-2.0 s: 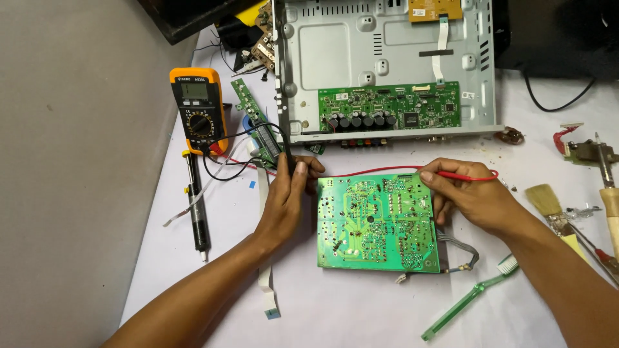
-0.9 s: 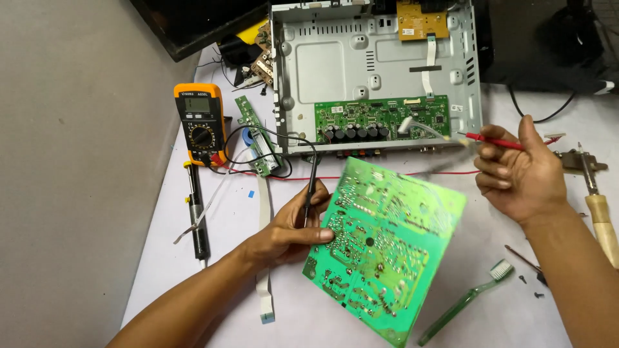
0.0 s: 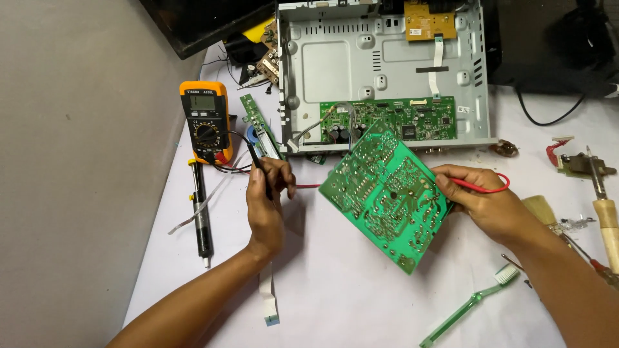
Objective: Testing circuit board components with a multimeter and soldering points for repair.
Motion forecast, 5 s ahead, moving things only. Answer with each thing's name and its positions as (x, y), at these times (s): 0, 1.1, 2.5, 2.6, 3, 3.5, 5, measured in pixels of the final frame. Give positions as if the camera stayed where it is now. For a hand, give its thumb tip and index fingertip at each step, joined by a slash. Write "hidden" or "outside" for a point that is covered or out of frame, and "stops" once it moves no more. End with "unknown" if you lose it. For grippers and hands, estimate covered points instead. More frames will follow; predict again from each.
large green circuit board: (389, 196) (401, 237) stops
red multimeter probe: (467, 185) (439, 188) (447, 186) (456, 180) (444, 180) (458, 198) (426, 204)
black multimeter probe: (259, 168) (329, 205) (316, 209) (319, 205) (317, 193) stops
left hand: (256, 170)/(272, 186) (339, 207)/(331, 207) (327, 211)/(331, 206) (331, 206)/(336, 205) (331, 195)/(332, 200) stops
right hand: (436, 180)/(418, 180) (421, 193)/(411, 194) (448, 191)/(413, 156) (444, 181)/(422, 147) (436, 175)/(434, 171) (460, 191)/(445, 195) (410, 204)/(409, 202)

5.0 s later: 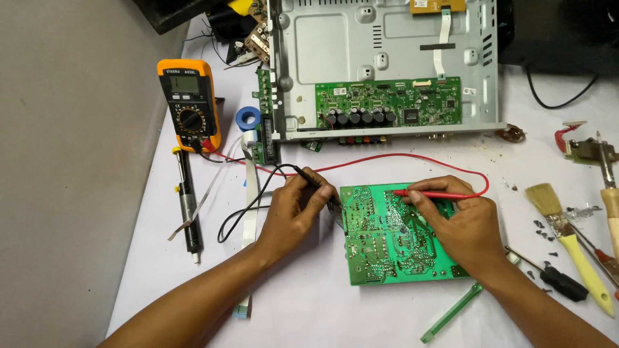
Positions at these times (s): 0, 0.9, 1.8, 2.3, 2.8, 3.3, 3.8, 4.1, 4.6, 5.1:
red multimeter probe: (428, 194) (429, 196) (429, 196) (428, 195) (428, 195) (428, 195) (419, 195) (413, 182) stops
right hand: (411, 194)/(410, 192) (418, 195)/(417, 192) (416, 194)/(416, 192) (415, 195)/(413, 193) (415, 193)/(414, 192) (416, 195)/(414, 191) (408, 202)/(402, 187) (399, 187)/(393, 183) (396, 190)/(392, 189) (395, 192)/(391, 188)

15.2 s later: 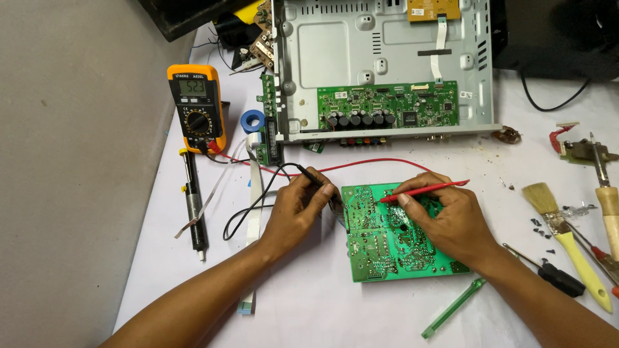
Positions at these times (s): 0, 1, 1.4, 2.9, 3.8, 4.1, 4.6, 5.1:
right hand: (400, 196)/(394, 195) (400, 196)/(395, 197) (402, 196)/(395, 193) (396, 200)/(390, 196) (394, 195)/(384, 184) stops

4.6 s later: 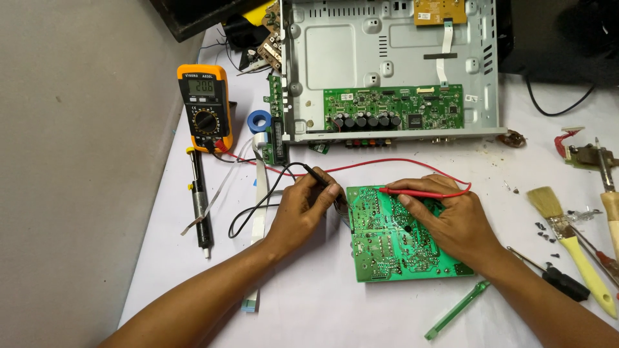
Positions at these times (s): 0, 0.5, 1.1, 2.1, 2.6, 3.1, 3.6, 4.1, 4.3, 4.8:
red multimeter probe: (416, 192) (415, 193) (417, 192) (417, 193) (417, 193) (416, 193) (416, 193) (417, 192) (422, 191) (450, 234)
right hand: (400, 196)/(391, 187) (399, 196)/(390, 185) (401, 195)/(391, 184) (401, 197)/(391, 187) (400, 197)/(391, 188) (401, 197)/(390, 187) (401, 197)/(390, 188) (401, 196)/(391, 187) (407, 195)/(398, 187) (442, 236)/(431, 230)

